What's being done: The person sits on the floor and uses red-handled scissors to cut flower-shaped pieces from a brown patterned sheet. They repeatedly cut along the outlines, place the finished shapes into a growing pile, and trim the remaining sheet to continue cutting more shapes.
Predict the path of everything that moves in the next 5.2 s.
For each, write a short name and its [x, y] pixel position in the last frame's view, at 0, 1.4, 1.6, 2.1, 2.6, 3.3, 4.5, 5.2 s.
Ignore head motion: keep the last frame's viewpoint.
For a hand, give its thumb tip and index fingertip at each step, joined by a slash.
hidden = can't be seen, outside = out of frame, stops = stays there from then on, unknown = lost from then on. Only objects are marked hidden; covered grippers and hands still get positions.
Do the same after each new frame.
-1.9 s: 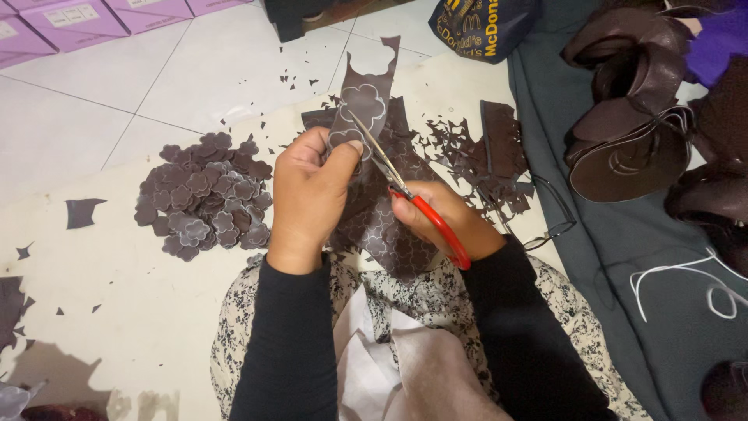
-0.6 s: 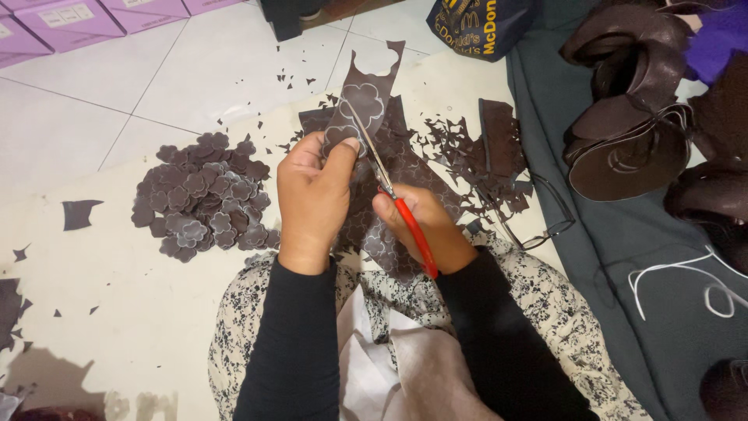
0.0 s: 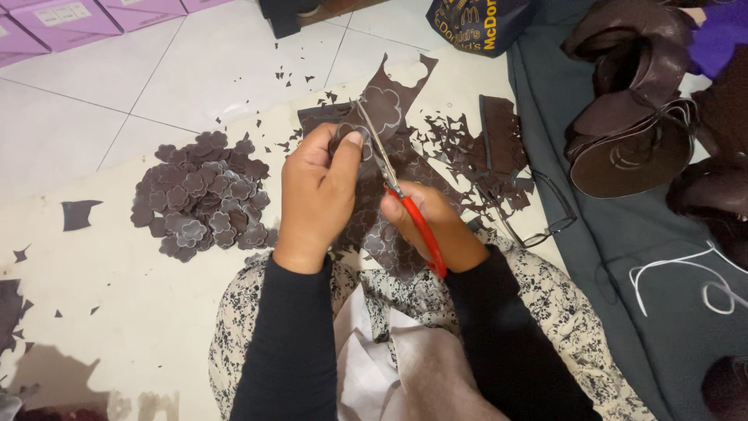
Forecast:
red-handled scissors: [397, 191] [407, 193] [410, 195] [408, 196] [415, 192] [414, 196] [458, 163] [469, 170]
brown flower cutout: [349, 140] [362, 143] [361, 146] [361, 148] [374, 141] [368, 147] [358, 149] [255, 144]
brown piece with flower outline: [382, 106] [404, 122] [404, 133] [403, 142] [424, 156] hidden hidden hidden
left hand: [352, 137]/[360, 146] [370, 144]/[376, 155] [370, 149]/[374, 156] [370, 150]/[378, 151] [378, 150]/[389, 146] [369, 145]/[375, 161] [358, 147]/[373, 146] [260, 150]/[240, 130]
right hand: [386, 200]/[398, 219] [395, 198]/[407, 226] [397, 203]/[409, 226] [396, 204]/[418, 228] [405, 203]/[408, 222] [404, 214]/[406, 225] [418, 173]/[433, 181] [434, 184]/[447, 190]

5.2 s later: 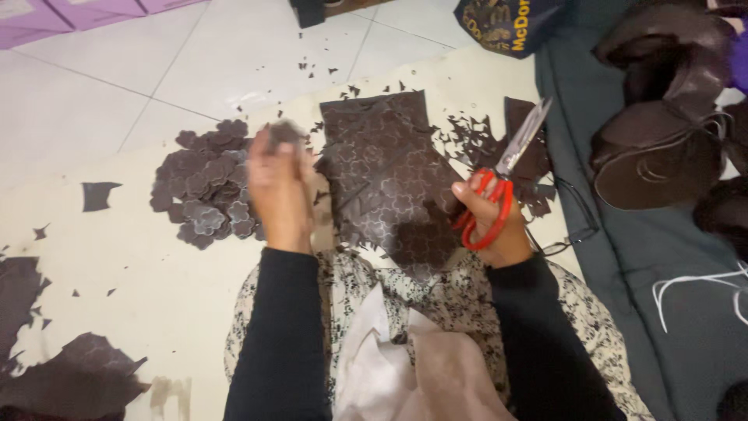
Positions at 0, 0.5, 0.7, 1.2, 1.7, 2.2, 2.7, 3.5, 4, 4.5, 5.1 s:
red-handled scissors: [500, 175] [469, 180] [458, 178] [470, 161] [427, 174] [417, 193] [422, 197] [431, 201] [443, 201] [431, 208] [419, 205]
brown piece with flower outline: hidden hidden [412, 202] [388, 158] [370, 92] [376, 114] [381, 120] [381, 119] [397, 126] [392, 141] [382, 137]
left hand: [289, 143]/[269, 122] [388, 172]/[403, 174] [403, 187]/[416, 184] [383, 154]/[379, 152] [365, 97]/[357, 93] [379, 122]/[369, 121] [381, 129]/[370, 129] [383, 128]/[372, 124] [398, 136]/[393, 129] [395, 147]/[384, 150] [381, 144]/[371, 146]
right hand: [463, 187]/[476, 194] [436, 198]/[446, 196] [423, 196]/[434, 198] [434, 171]/[449, 185] [397, 185]/[406, 202] [393, 206]/[396, 223] [403, 203]/[403, 226] [413, 211]/[401, 218] [423, 214]/[423, 228] [414, 215]/[409, 231] [402, 206]/[398, 231]

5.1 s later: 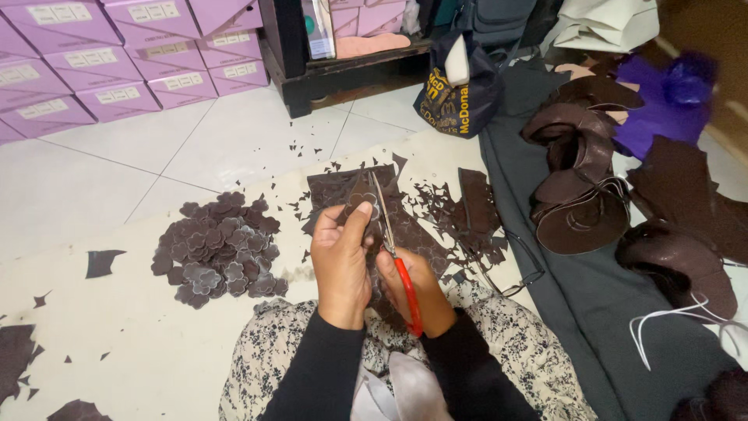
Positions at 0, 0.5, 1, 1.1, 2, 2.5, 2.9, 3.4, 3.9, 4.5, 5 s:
red-handled scissors: [393, 251] [400, 253] [403, 255] [404, 252] [405, 251] [407, 249] [408, 250] [409, 249] [409, 254] [410, 251] [405, 249]
left hand: [363, 208]/[356, 210] [374, 212]/[364, 214] [365, 206]/[357, 199] [373, 205]/[365, 203] [380, 205]/[384, 202] [380, 207]/[383, 201] [376, 206]/[377, 201] [377, 205]/[383, 202] [373, 206]/[379, 201] [380, 208]/[376, 206] [371, 207]/[365, 206]
right hand: [380, 252]/[378, 273] [389, 255]/[390, 278] [390, 260]/[399, 281] [395, 259]/[397, 279] [394, 253]/[396, 278] [396, 254]/[401, 276] [396, 255]/[405, 277] [398, 253]/[403, 276] [396, 260]/[407, 282] [401, 253]/[402, 278] [394, 252]/[397, 274]

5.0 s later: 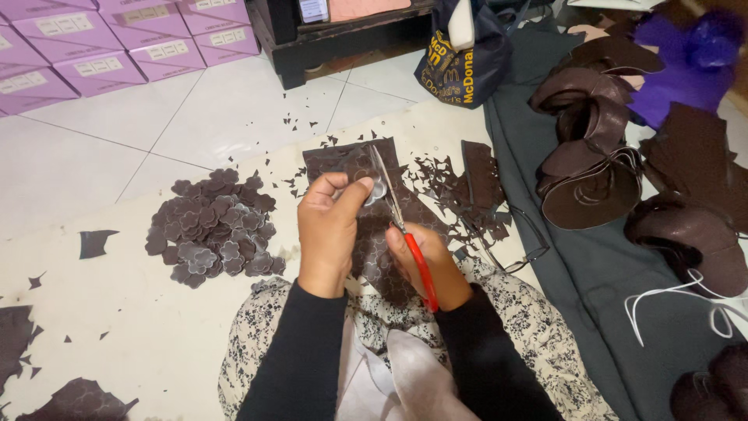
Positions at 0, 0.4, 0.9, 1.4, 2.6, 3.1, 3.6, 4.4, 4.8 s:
right hand: [390, 230]/[393, 253] [382, 235]/[394, 259] [390, 227]/[396, 258] [389, 236]/[389, 254] [377, 240]/[376, 256] [380, 233]/[382, 260] [380, 241]/[386, 262] [384, 241]/[393, 265] [388, 239]/[388, 258]

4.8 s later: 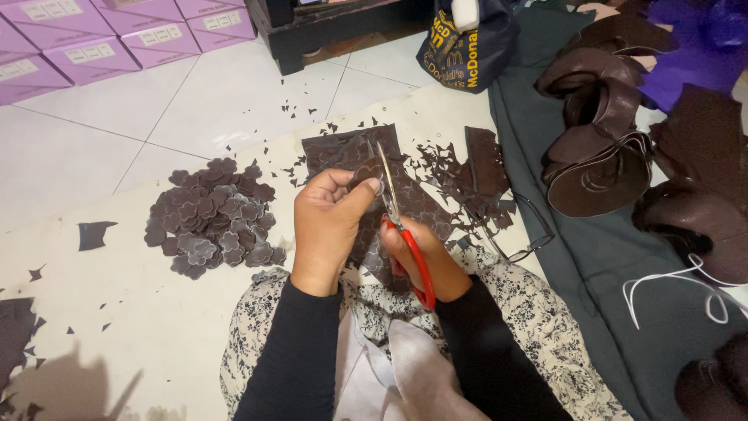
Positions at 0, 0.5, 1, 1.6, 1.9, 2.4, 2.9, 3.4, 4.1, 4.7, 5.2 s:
brown piece with flower outline: [368, 179] [362, 177] [361, 179] [372, 177] [371, 176] [365, 177] [357, 183] [359, 175] stops

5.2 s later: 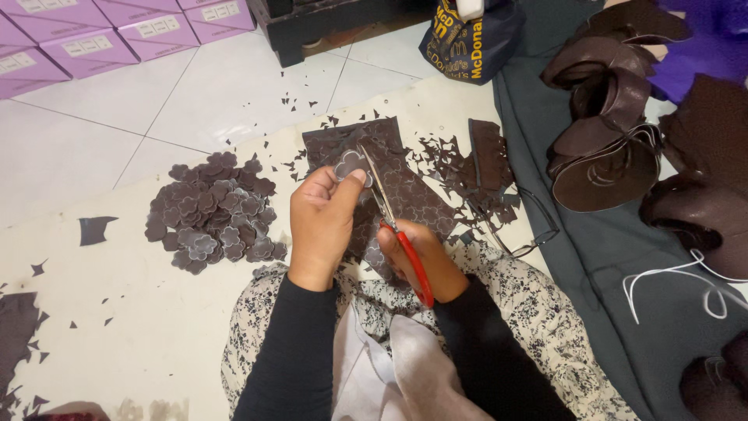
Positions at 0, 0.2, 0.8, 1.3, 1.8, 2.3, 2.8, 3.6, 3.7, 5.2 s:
red-handled scissors: [393, 226] [396, 224] [398, 222] [397, 220] [395, 223] [399, 220] [408, 224] [431, 227] [430, 225] [448, 213]
brown piece with flower outline: [353, 167] [359, 170] [364, 172] [368, 175] [356, 175] [361, 177] [359, 181] [198, 196] hidden hidden
left hand: [357, 173]/[361, 179] [364, 179]/[368, 183] [364, 175]/[361, 172] [365, 177]/[360, 178] [355, 173]/[353, 170] [366, 175]/[364, 171] [369, 172]/[369, 169] [208, 159]/[185, 173] [181, 156]/[129, 174] [375, 199]/[361, 173]
right hand: [382, 234]/[388, 254] [386, 231]/[385, 247] [387, 227]/[392, 250] [383, 226]/[389, 249] [383, 230]/[393, 253] [389, 226]/[395, 252] [397, 231]/[414, 256] [410, 224]/[419, 245] [409, 223]/[419, 245] [425, 213]/[443, 243]

